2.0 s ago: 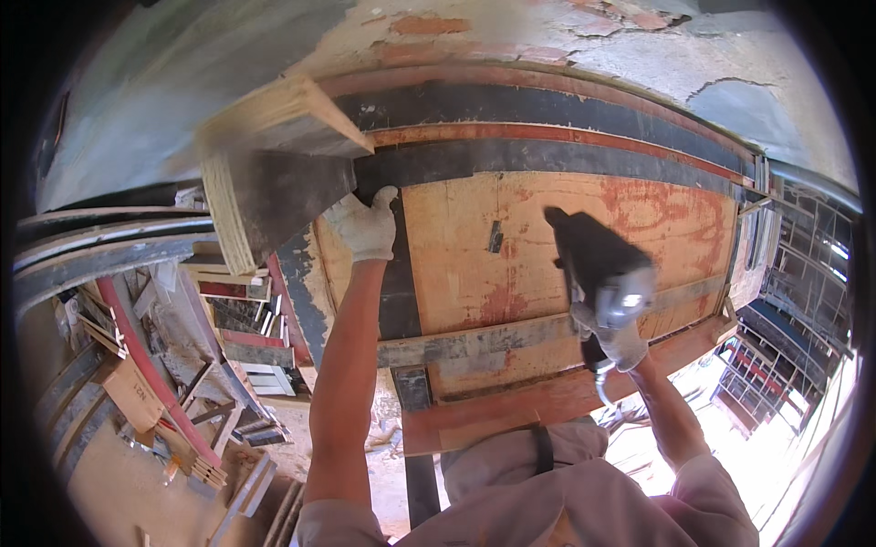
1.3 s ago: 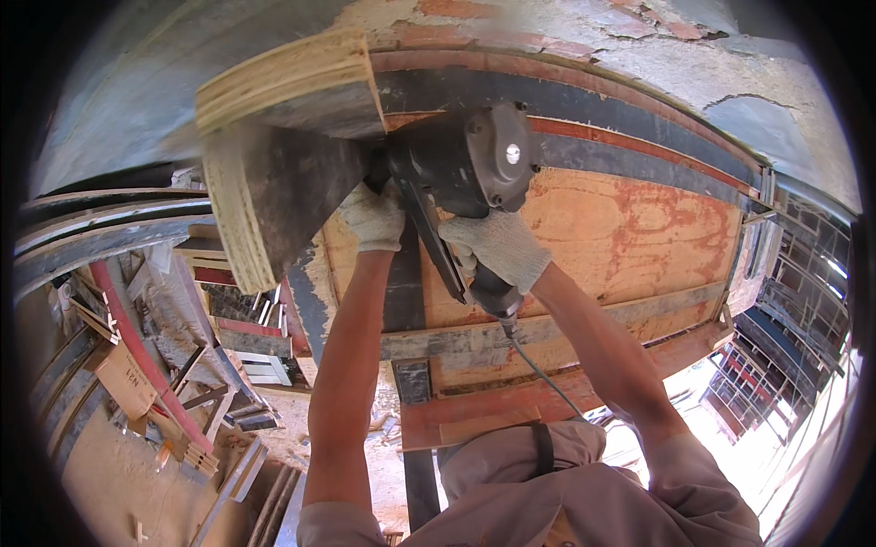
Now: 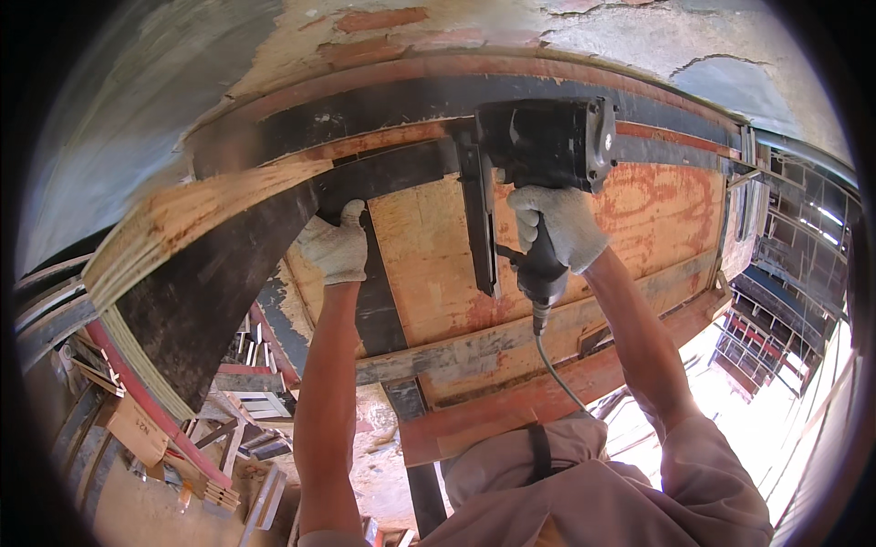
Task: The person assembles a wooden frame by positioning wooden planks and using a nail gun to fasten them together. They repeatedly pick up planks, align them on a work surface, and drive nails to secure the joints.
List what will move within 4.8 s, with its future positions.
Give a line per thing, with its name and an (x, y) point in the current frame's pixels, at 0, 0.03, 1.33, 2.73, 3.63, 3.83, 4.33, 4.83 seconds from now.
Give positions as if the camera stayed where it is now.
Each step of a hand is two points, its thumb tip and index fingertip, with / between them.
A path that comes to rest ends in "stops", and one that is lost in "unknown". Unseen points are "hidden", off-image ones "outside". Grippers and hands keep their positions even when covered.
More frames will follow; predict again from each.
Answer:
black pneumatic nail gun: (537, 167) (537, 167) (528, 189) (675, 403) (639, 372) (626, 379) (600, 348) (477, 330)
small black chipped plywood piece: (597, 339) (597, 339) (597, 339) (624, 342) (425, 271) (405, 260) (331, 191) (326, 183)
left hand: (357, 201)/(295, 188) (357, 201)/(295, 188) (359, 199)/(300, 190) (581, 341)/(587, 326) (443, 284)/(409, 279) (427, 263)/(393, 263) (371, 199)/(329, 212) (331, 198)/(297, 163)
right hand: (514, 197)/(516, 203) (513, 198)/(516, 204) (510, 234)/(513, 240) (660, 418)/(659, 420) (622, 402)/(631, 379) (610, 407)/(617, 384) (590, 387)/(591, 363) (495, 346)/(480, 307)

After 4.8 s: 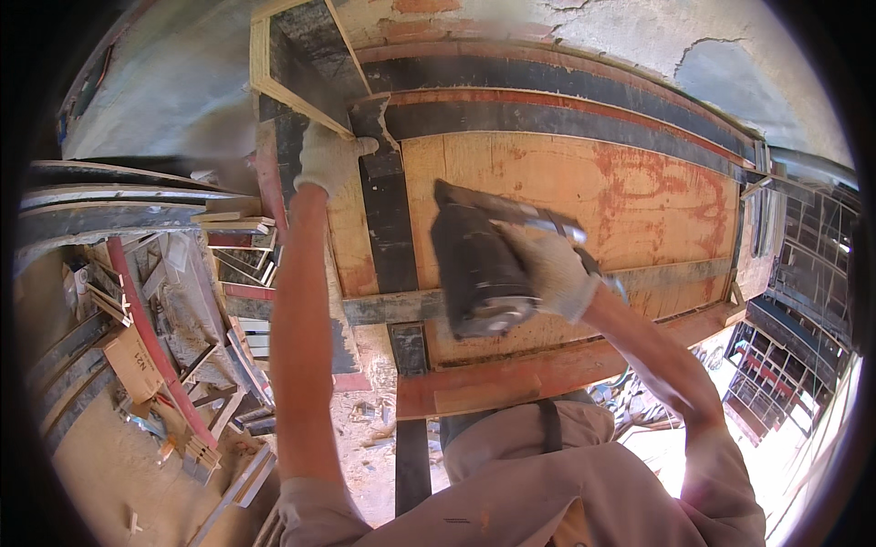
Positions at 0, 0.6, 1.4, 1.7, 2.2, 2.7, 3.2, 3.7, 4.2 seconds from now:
black pneumatic nail gun: (486, 260) (423, 239) (448, 225) (425, 205) (420, 199) (437, 206) (625, 336) (619, 356) (594, 329)
left hand: (372, 141)/(348, 110) (374, 143)/(355, 116) (367, 129)/(353, 123) (276, 46)/(280, 20) (281, 41)/(274, 13) (282, 44)/(273, 23) (493, 336)/(492, 320) (462, 327)/(464, 300) (441, 334)/(441, 318)
right hand: (502, 279)/(490, 237) (441, 251)/(444, 221) (474, 243)/(471, 208) (467, 218)/(447, 165) (456, 203)/(445, 163) (477, 206)/(465, 171) (629, 349)/(639, 315) (622, 368)/(632, 335) (599, 369)/(607, 322)

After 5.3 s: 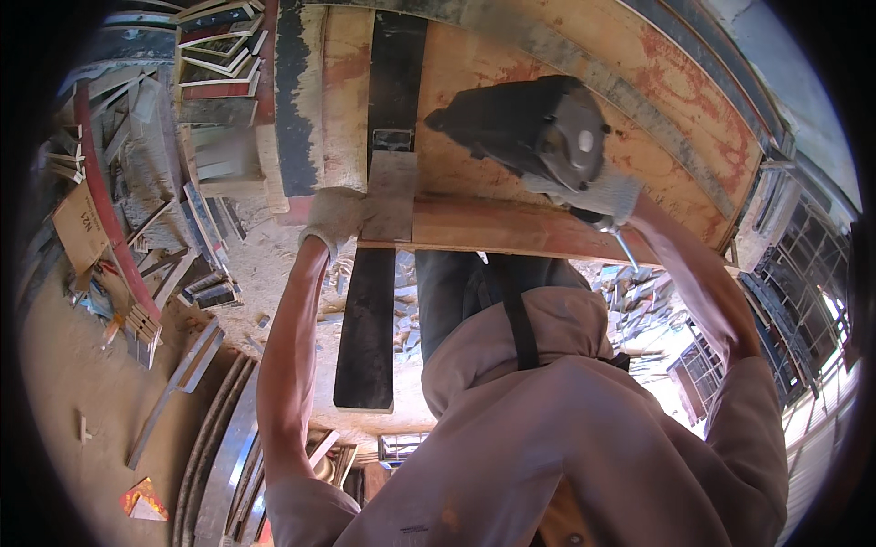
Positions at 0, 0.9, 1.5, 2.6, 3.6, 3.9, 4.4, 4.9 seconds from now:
black pneumatic nail gun: (527, 134) (460, 116) (456, 131) (434, 150) (665, 369) (670, 410) (716, 382) (754, 284)
small gray-brown plywood piece: (390, 196) (401, 198) (362, 215) (362, 215) hidden hidden hidden hidden
left hand: (372, 208)/(359, 217) (376, 214)/(363, 204) (298, 344)/(311, 298) (298, 345)/(350, 323) (535, 264)/(530, 251) (658, 370)/(666, 364) (702, 363)/(704, 357) (741, 314)/(744, 312)
right hand: (545, 188)/(540, 155) (484, 157)/(487, 168) (503, 176)/(516, 177) (489, 179)/(497, 177) (639, 365)/(638, 363) (646, 400)/(643, 400) (699, 377)/(700, 369) (744, 275)/(742, 282)

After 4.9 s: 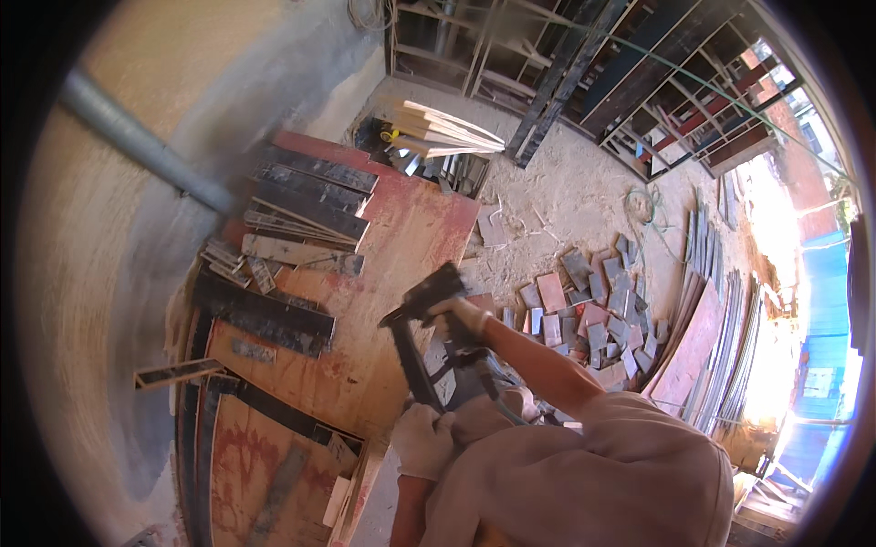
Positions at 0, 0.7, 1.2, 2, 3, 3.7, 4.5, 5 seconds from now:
black pneumatic nail gun: (428, 306) (415, 278) (415, 278) (406, 304) (412, 305) (390, 337) (358, 369) (306, 378)
long weathered gray plank: (274, 499) (274, 499) (274, 499) (274, 499) (274, 499) (274, 499) (274, 499) (298, 503)
silver strip of nails: hidden hidden (412, 298) (435, 339) (417, 324) (384, 353) hidden hidden
left hand: (449, 419)/(434, 426) (476, 372)/(466, 381) (385, 328)/(387, 327) (397, 345)/(406, 335) (451, 314)/(429, 335) (426, 395)/(402, 392) outside (318, 538)/(321, 534)
right hand: (432, 306)/(443, 315) (444, 214)/(451, 212) (430, 301)/(438, 309) (444, 335)/(433, 330) (425, 273)/(423, 268) (427, 323)/(433, 319) (387, 361)/(387, 324) (323, 447)/(302, 431)

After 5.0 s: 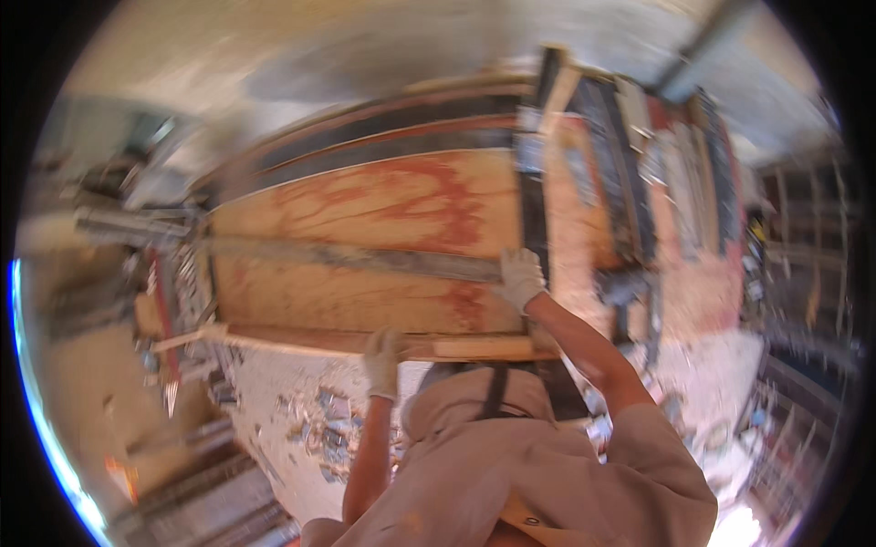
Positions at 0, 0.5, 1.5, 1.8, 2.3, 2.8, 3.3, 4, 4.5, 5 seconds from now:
black pneumatic nail gun: (623, 290) (623, 290) (623, 290) (623, 290) (623, 290) (623, 290) (623, 290) (628, 286) (646, 291) (678, 34)
long weathered gray plank: (349, 257) (318, 270) (351, 89) (386, 86) (346, 88) (342, 88) (341, 72) (345, 77) (346, 72) (362, 66)
left hand: (388, 332)/(389, 329) (321, 287)/(349, 271) (278, 96)/(284, 92) (267, 107)/(275, 103) (250, 111)/(258, 107) (261, 105)/(270, 109) (535, 34)/(532, 33) (537, 42)/(534, 40) (541, 42)/(537, 41) (549, 38)/(547, 41)
right hand: (500, 286)/(508, 257) (552, 304)/(550, 278) (611, 93)/(601, 85) (564, 75)/(588, 76) (542, 55)/(550, 56) (547, 51)/(551, 51) (543, 52)/(549, 52) (615, 278)/(651, 271) (630, 300)/(638, 296) (670, 74)/(677, 95)

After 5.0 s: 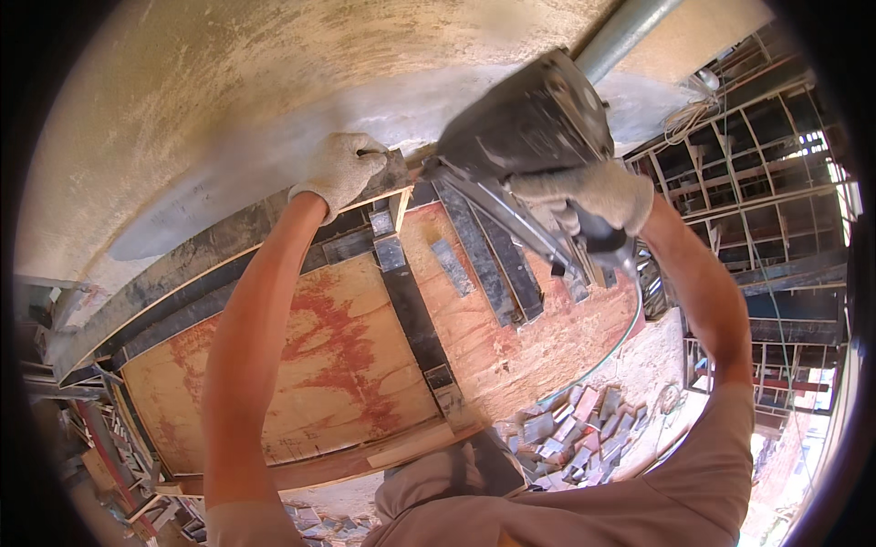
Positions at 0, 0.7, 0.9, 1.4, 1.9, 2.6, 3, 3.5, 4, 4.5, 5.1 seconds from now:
black pneumatic nail gun: (527, 148) (487, 111) (481, 105) (483, 100) (457, 112) (528, 139) (574, 407) (513, 501) (453, 484) (445, 406) (450, 345)
long weathered gray plank: (205, 249) (214, 247) (213, 249) (209, 251) (212, 251) (207, 229) stops
short mottled blue-gray board: (452, 268) (452, 268) (452, 268) (452, 268) (452, 268) (452, 268) (458, 272) (408, 281) (365, 277) (396, 238) (382, 221)
left hand: (379, 158)/(379, 159) (380, 161)/(380, 163) (378, 157)/(378, 161) (368, 160)/(367, 162) (370, 158)/(364, 161) (344, 143)/(347, 130) (440, 269)/(458, 256) (419, 302)/(420, 299) (353, 269)/(378, 286) (396, 248)/(407, 239) (376, 209)/(381, 203)
right hand: (519, 192)/(528, 205) (496, 156)/(512, 164) (485, 138)/(524, 157) (485, 131)/(484, 137) (461, 143)/(449, 153) (521, 157)/(510, 178) (563, 412)/(561, 414) (497, 512)/(500, 511) (433, 503)/(442, 485) (403, 422)/(417, 393) (401, 342)/(401, 356)

